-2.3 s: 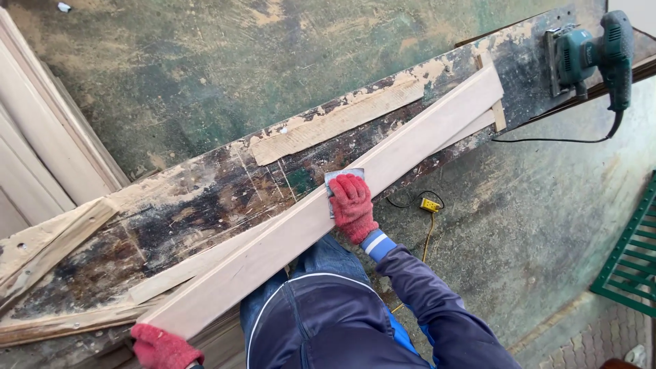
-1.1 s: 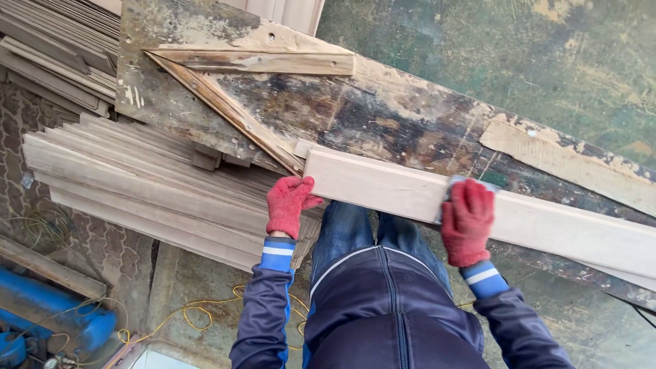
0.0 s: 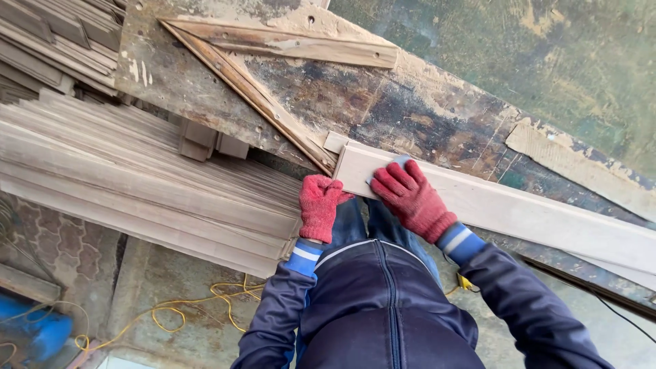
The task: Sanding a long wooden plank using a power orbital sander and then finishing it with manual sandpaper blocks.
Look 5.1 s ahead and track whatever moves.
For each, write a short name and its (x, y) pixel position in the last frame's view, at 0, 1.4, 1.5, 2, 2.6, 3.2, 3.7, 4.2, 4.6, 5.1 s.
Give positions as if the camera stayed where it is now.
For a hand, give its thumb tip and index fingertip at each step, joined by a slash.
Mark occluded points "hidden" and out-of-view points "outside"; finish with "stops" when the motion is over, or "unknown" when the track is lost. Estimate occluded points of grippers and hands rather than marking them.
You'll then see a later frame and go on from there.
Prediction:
long pale wooden plank: (548, 223) (550, 222) (553, 221) (549, 226) (565, 225) (570, 225) (565, 215) (566, 221) (537, 223) (528, 224)
blue-grey sandpaper piece: (393, 174) (441, 176) (478, 185) (434, 182) (531, 208) (593, 225) (632, 228) (525, 204) (489, 204) (426, 186)
left hand: (333, 180)/(324, 183) (340, 179)/(328, 177) (341, 178)/(328, 174) (342, 177)/(330, 177) (421, 147)/(406, 116) (438, 152)/(417, 123) (440, 144)/(420, 116) (420, 149)/(396, 121) (362, 158)/(346, 155) (364, 159)/(351, 160)
right hand: (374, 191)/(366, 179) (425, 182)/(438, 162) (451, 188)/(464, 169) (421, 195)/(431, 174) (504, 214)/(517, 193) (550, 225)/(568, 205) (584, 227)/(609, 209) (494, 231)/(499, 205) (462, 223)/(467, 200) (396, 204)/(401, 179)

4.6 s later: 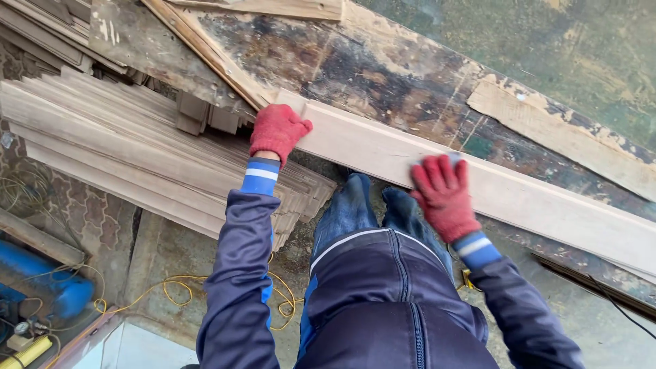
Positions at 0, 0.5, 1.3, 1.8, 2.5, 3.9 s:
long pale wooden plank: (492, 193) (469, 188) (501, 185) (523, 182) (520, 185) (529, 188)
blue-grey sandpaper piece: (436, 169) (361, 146) (372, 136) (570, 210) (646, 235) outside
left hand: (310, 123)/(297, 121) (306, 120)/(297, 124) (308, 121)/(294, 123) (371, 107)/(353, 71) (497, 140)/(487, 107) (490, 140)/(485, 105)
right hand: (406, 190)/(414, 165) (331, 166)/(336, 139) (351, 163)/(358, 137) (530, 216)/(548, 194) (594, 240)/(610, 217) outside

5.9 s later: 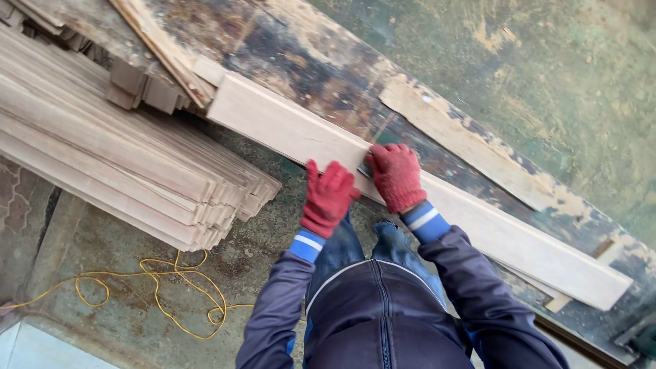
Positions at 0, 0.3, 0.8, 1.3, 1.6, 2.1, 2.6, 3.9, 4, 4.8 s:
long pale wooden plank: (415, 191) (421, 184) (418, 180) (426, 183) (425, 185) (425, 184) (437, 184) (426, 182) stops
blue-grey sandpaper piece: (375, 164) (463, 205) (521, 232) (519, 230) (564, 253) (575, 253) (575, 262) (513, 226) (521, 233) (556, 250)
left hand: (362, 186)/(354, 173) (372, 169)/(365, 154) (421, 155)/(409, 130) stops
right hand: (364, 157)/(374, 158) (453, 193)/(460, 190) (517, 223)/(521, 216) (517, 220)/(520, 215) (567, 238)/(569, 236) (569, 242)/(579, 237) (562, 250)/(566, 239) (515, 216)/(545, 202) (511, 222)/(539, 207) (528, 240)/(530, 248)

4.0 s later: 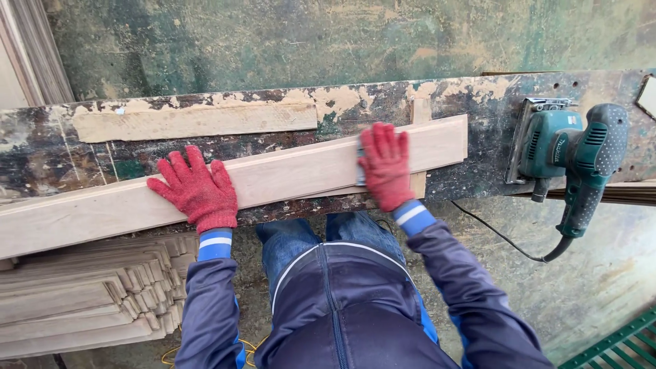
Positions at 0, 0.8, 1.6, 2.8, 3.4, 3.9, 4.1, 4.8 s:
long pale wooden plank: (238, 183) (236, 184) (235, 184) (233, 183) (233, 180) (238, 167) (242, 164) (238, 162)
blue-grey sandpaper piece: (371, 162) (418, 154) (413, 161) (416, 161) (433, 147) (337, 166) (402, 155) (351, 159)
left hand: (218, 160)/(190, 146) (216, 160)/(188, 147) (215, 161)/(188, 149) (217, 159)/(189, 146) (228, 160)/(212, 131) (240, 178)/(241, 145) (238, 176)/(238, 145) (241, 169)/(240, 138)
right hand: (359, 157)/(367, 129) (389, 162)/(397, 167) (400, 177)/(394, 158) (401, 173)/(402, 158) (418, 152)/(429, 149) (316, 176)/(328, 159) (371, 155)/(387, 145) (332, 157)/(357, 148)

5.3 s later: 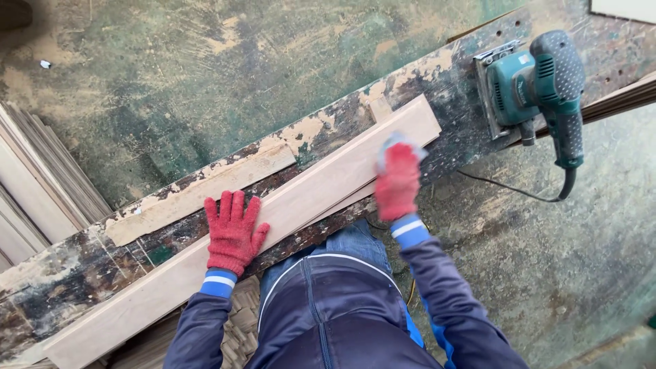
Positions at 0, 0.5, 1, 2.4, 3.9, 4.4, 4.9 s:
long pale wooden plank: (261, 223) (257, 227) (246, 236) (235, 242) (242, 239) (241, 239) (255, 227)
blue-grey sandpaper piece: (400, 154) (429, 107) (434, 100) (366, 187) (388, 175) (415, 158) (346, 189)
left hand: (270, 226)/(258, 200) (257, 209)/(238, 194) (258, 208)/(237, 196) (263, 208)/(246, 202) (266, 208)/(249, 203) (269, 207)/(251, 202) (263, 206)/(245, 200)
right hand: (383, 160)/(401, 142) (418, 117)/(421, 113) (424, 106)/(435, 114) (385, 209)/(357, 199) (394, 200)/(373, 186) (406, 193)/(401, 171) (355, 212)/(341, 204)

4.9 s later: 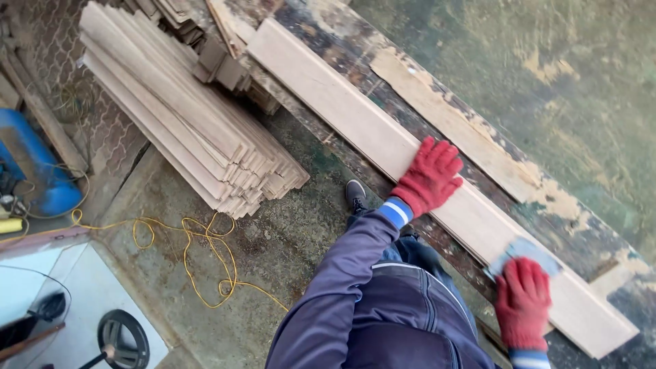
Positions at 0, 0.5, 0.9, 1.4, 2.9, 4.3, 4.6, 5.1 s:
long pale wooden plank: (430, 179) (418, 183) (375, 137) (353, 122) (396, 143) (418, 160) (425, 170) (433, 179)
blue-grey sandpaper piece: (523, 262) (500, 248) (351, 96) (320, 87) (352, 94) (437, 166) (595, 314) (583, 304)
left hand: (458, 181)/(457, 161) (277, 72)/(269, 56) (277, 57)/(279, 55) (271, 48)/(275, 41) (278, 44)/(279, 44) (402, 113)/(398, 92) (425, 127)/(423, 100) (422, 133)/(419, 103)
right hand: (496, 278)/(502, 261) (476, 260)/(487, 244) (335, 110)/(341, 94) (298, 101)/(306, 88) (313, 109)/(330, 86) (440, 207)/(462, 187) (538, 286)/(565, 276) (530, 279)/(564, 271)

